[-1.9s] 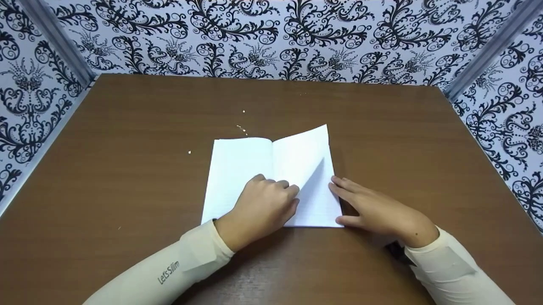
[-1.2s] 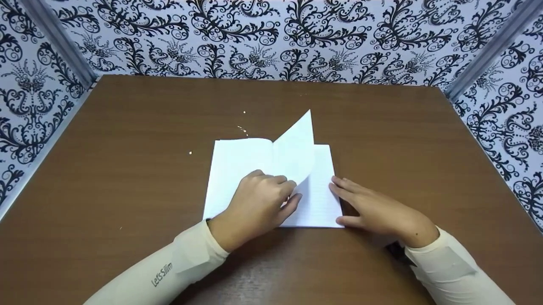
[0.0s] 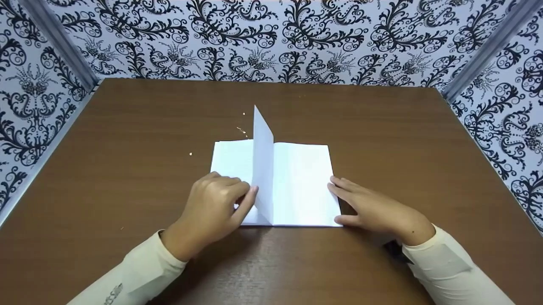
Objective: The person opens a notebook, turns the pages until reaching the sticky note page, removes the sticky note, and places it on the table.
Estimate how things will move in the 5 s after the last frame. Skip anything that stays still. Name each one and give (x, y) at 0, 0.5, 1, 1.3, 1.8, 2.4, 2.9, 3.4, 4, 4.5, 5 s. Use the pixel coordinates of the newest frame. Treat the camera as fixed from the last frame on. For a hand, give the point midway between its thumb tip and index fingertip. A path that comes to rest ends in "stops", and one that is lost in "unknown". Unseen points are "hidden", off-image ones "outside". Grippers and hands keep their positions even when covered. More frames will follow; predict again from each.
left hand: (247, 200) (238, 204) (213, 211) (207, 217) (208, 223) (206, 223) (205, 222) (219, 205) (271, 192) (297, 197) (304, 206)

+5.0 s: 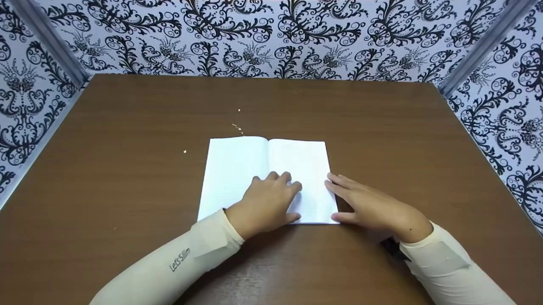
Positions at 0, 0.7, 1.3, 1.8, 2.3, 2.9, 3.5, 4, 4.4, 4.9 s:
left hand: (301, 204) (297, 212) (297, 210) (297, 210) (296, 211) (294, 210) (291, 211) (293, 208) (293, 204) (297, 198)

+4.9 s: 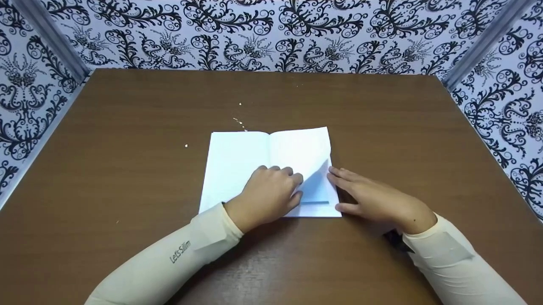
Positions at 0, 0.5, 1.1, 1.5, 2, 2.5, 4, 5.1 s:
left hand: (298, 191) (300, 184) (296, 177) (274, 170) (250, 171) (225, 180) (203, 197) (213, 194)

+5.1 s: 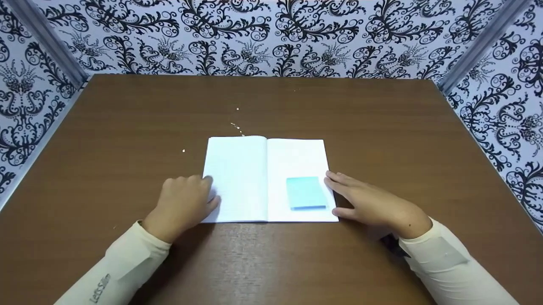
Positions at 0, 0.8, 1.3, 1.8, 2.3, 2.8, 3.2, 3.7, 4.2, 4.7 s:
blue sticky note: (306, 192) (306, 192) (306, 192) (306, 192) (299, 194) (298, 193) (297, 187) (298, 183) stops
left hand: (210, 199) (267, 190) (274, 200) (278, 203) stops

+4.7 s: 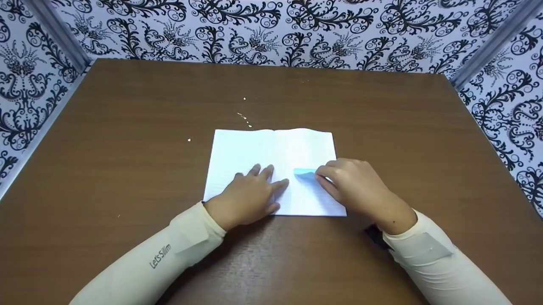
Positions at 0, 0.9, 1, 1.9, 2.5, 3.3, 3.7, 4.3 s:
blue sticky note: (308, 174) (313, 171) (314, 171) (320, 168) (324, 164) (326, 161) (330, 157) (340, 149)
right hand: (319, 181) (326, 173) (327, 172) (332, 167) (336, 162) (339, 158) (342, 157) (350, 152)

